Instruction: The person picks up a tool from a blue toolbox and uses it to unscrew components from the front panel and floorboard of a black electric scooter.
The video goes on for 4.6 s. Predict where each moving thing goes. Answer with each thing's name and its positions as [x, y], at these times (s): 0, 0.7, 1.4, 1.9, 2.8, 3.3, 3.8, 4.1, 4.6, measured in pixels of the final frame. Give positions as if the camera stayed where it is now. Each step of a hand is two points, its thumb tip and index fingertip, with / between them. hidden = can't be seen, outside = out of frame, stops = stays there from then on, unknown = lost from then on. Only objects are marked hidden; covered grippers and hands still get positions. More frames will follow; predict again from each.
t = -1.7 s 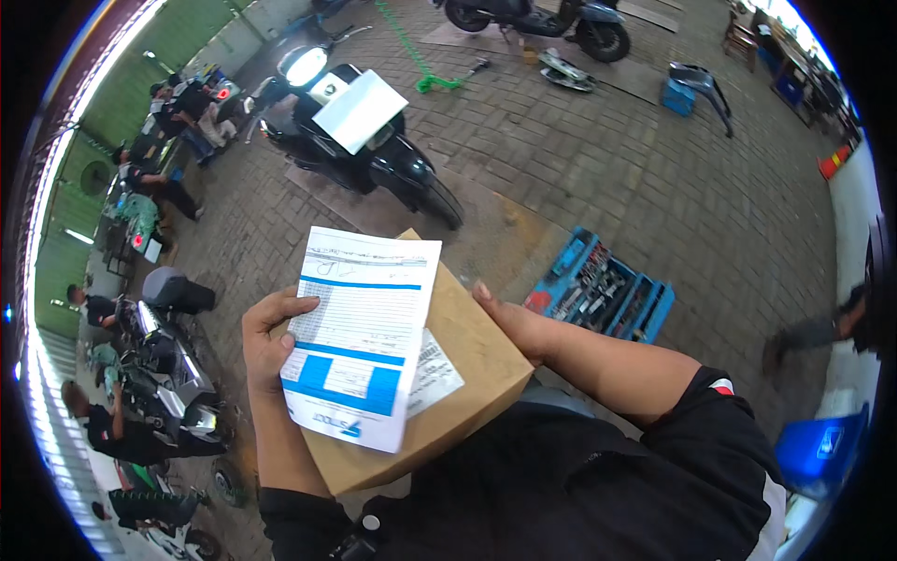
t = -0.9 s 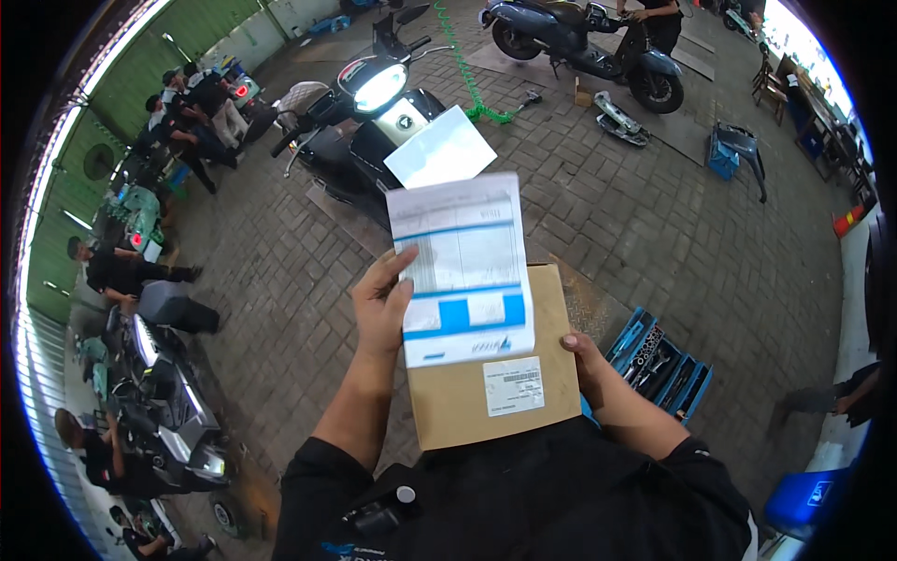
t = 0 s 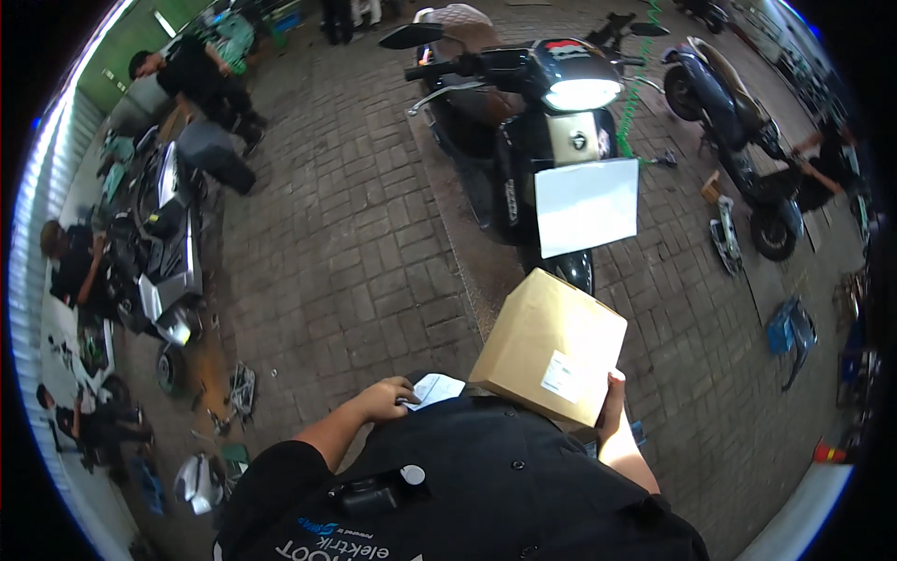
brown cardboard box with white label: [549, 348] [414, 215] [474, 180] [487, 174] stops
white and blue paper form: [435, 390] [352, 331] [304, 268] [381, 195] [509, 198] hidden hidden hidden hidden
left hand: [403, 410]/[419, 400] [326, 341]/[335, 336] [319, 271]/[322, 268] [363, 203]/[373, 191] [415, 145]/[428, 148] [467, 143]/[482, 147] [529, 143]/[542, 144] [535, 141]/[544, 144] [390, 182]/[409, 183]
right hand: [616, 369]/[586, 358] [456, 237]/[462, 239] [492, 206]/[506, 218] [408, 208]/[409, 213] [487, 207]/[505, 212] [506, 183]/[512, 200] [332, 306]/[346, 330] [346, 305]/[356, 326] [335, 388]/[342, 402]

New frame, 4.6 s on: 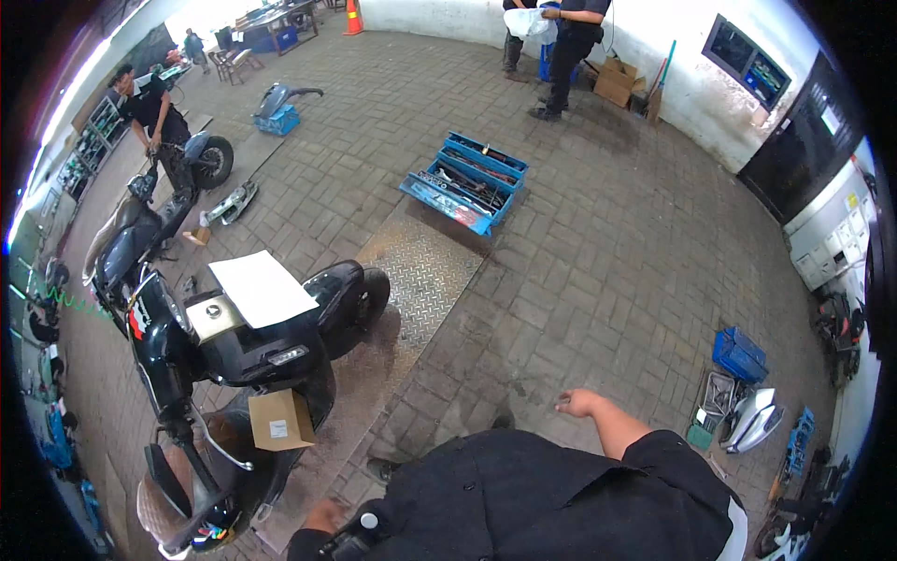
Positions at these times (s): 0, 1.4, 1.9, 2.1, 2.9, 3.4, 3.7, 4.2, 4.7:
left hand: [348, 512]/[336, 497] [464, 258]/[451, 268] [515, 235]/[505, 241] stops
right hand: [555, 408]/[562, 395] [521, 161]/[521, 163] [483, 175]/[485, 176] [471, 176]/[474, 176] [472, 178]/[469, 175] [474, 178]/[470, 174] [473, 178]/[473, 174] [473, 179]/[480, 183] [475, 181]/[480, 184]

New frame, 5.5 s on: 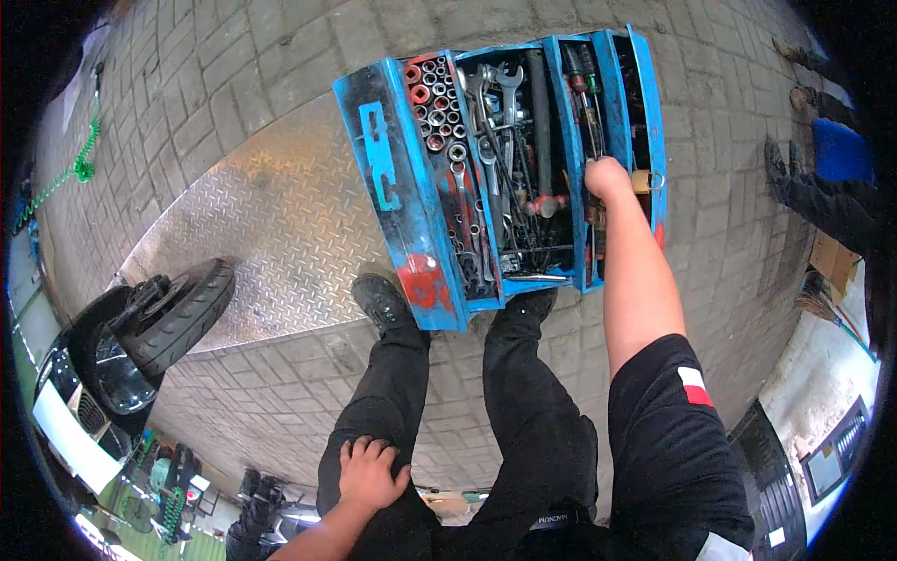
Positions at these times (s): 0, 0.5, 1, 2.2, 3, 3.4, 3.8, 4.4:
long screwdriver with black, green and red handle: [589, 119] [564, 181] [401, 447] [402, 447] [405, 446] [407, 446] [414, 447] [415, 454]
black T-handle socket wrenches: [513, 194] [513, 194] [513, 194] [497, 187] [509, 200] [511, 194] [520, 193] [502, 172]
left hand: [403, 470]/[390, 455] [407, 467]/[393, 432] [405, 460]/[410, 441] [404, 458]/[407, 447] [407, 458]/[409, 447] [405, 460]/[407, 448] [411, 458]/[411, 448] [425, 452]/[423, 445]
right hand: [581, 161]/[583, 171] [569, 262]/[573, 266] [450, 433]/[450, 423] [545, 242]/[546, 249] [537, 263]/[544, 258] [522, 248]/[531, 249] [526, 247]/[536, 246] [536, 197]/[553, 208]

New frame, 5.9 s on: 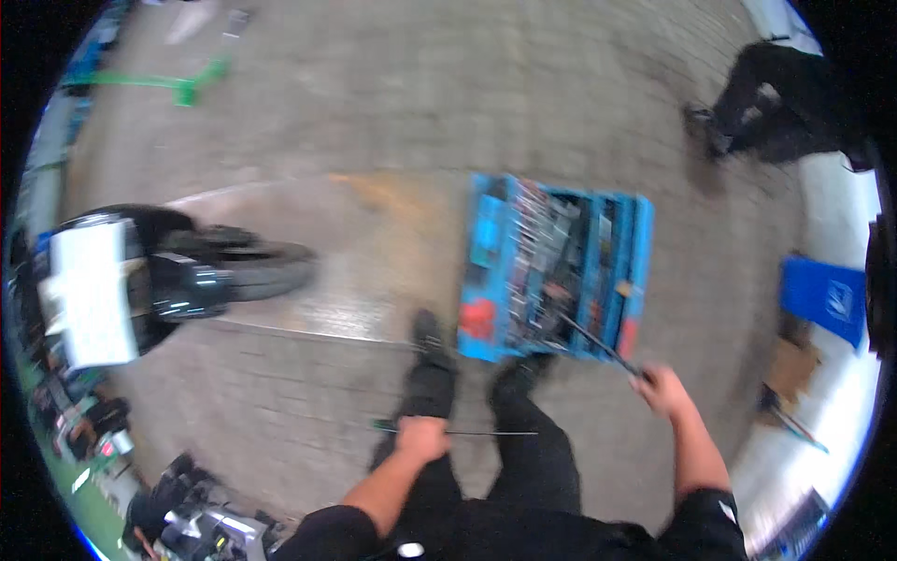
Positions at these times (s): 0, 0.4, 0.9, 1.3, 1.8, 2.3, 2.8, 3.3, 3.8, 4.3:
long screwdriver with black, green and red handle: [451, 432] [375, 387] [347, 495] [272, 493] [275, 478] [222, 316] [171, 90] [139, 106] [149, 151] [183, 133]
black T-handle socket wrenches: [605, 349] [557, 392] [377, 479] [355, 439] [325, 432] [352, 207] [165, 54] [140, 81] [143, 151] [179, 148]
left hand: [451, 436]/[444, 427] [388, 398]/[392, 399] [368, 502]/[387, 490] [286, 501]/[299, 490] [253, 462]/[268, 454] [231, 322]/[244, 308] [173, 89]/[181, 81] [138, 95]/[145, 100] [148, 143]/[157, 150] [177, 122]/[192, 121]
right hand: [634, 384]/[645, 385] [555, 416]/[565, 409] [412, 502]/[421, 482] [354, 455]/[367, 443] [309, 391]/[302, 404] [346, 157]/[338, 166] [152, 13]/[145, 45] [141, 66]/[156, 83] [106, 113]/[117, 115] [137, 213]/[150, 214]

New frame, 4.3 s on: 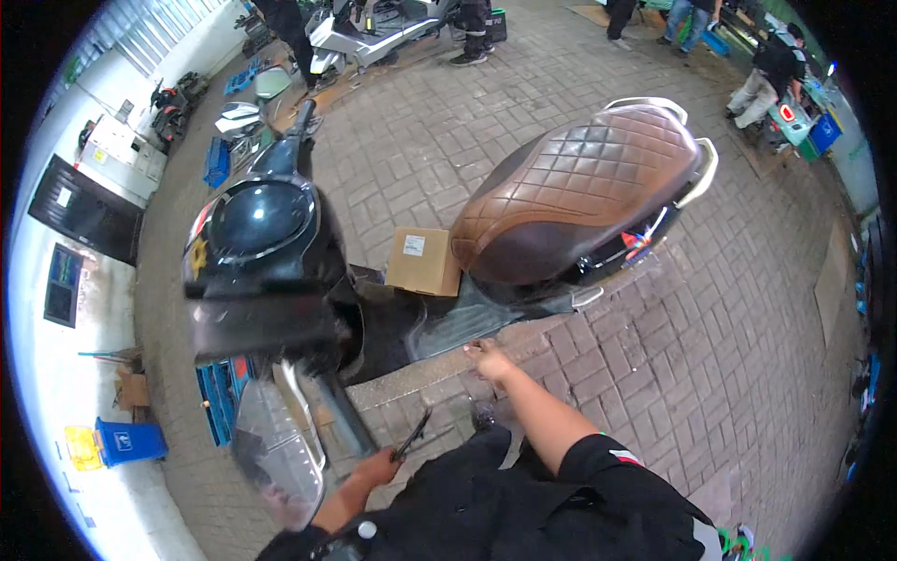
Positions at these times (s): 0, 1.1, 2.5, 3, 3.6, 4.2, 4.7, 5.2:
brown cardboard box with white label: [423, 261] [418, 261] [430, 281] [433, 288] [431, 288] [430, 297] [476, 382] [545, 215]
long screwdriver with black, green and red handle: [404, 449] [499, 537] [477, 518] [477, 509] [467, 518] [465, 514] [459, 516] [458, 456]
black T-handle socket wrenches: [416, 432] [495, 521] [475, 498] [476, 488] [468, 500] [467, 496] [464, 495] [463, 429]
left hand: [405, 460]/[395, 459] [506, 553]/[506, 548] [484, 522]/[483, 532] [484, 512]/[481, 524] [476, 523]/[474, 530] [474, 521]/[473, 527] [463, 526]/[464, 529] [467, 471]/[457, 478]
right hand: [461, 345]/[470, 342] [431, 260]/[450, 240] [447, 287]/[455, 297] [462, 303]/[464, 300] [456, 292]/[468, 288] [456, 305]/[461, 295] [516, 377]/[512, 361] [632, 229]/[601, 233]

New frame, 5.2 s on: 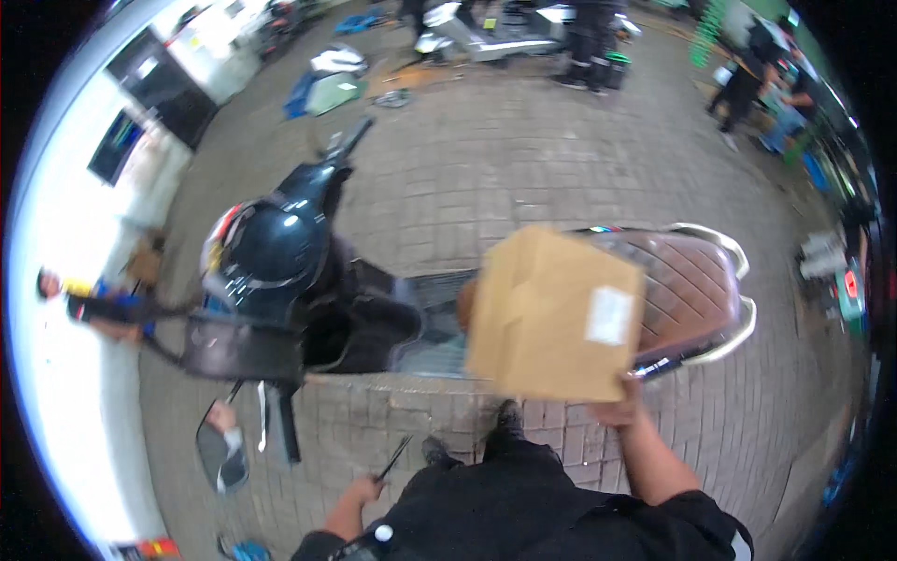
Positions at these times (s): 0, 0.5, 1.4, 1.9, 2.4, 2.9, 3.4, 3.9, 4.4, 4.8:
brown cardboard box with white label: [556, 314] [681, 281] stops
long screwdriver with black, green and red handle: [388, 466] [419, 432] [421, 436] [413, 377] [434, 315] [418, 334] [363, 311] [360, 304] stops
black T-handle socket wrenches: [397, 453] [424, 419] [414, 420] [415, 352] [431, 318] [401, 360] stops
left hand: [388, 481]/[379, 482] [424, 439]/[418, 438] [421, 447]/[417, 447] [413, 388]/[410, 386] [438, 319]/[428, 303] [424, 340]/[434, 331] [350, 325]/[340, 298] [344, 312]/[335, 287] stops
right hand: [621, 376]/[594, 361] [714, 316]/[701, 313] [518, 470]/[532, 474] [468, 463]/[477, 461] [445, 375]/[453, 356] [444, 379]/[445, 353] [393, 349]/[391, 329] [386, 337]/[385, 318] [383, 339]/[374, 330] [380, 337]/[373, 327]

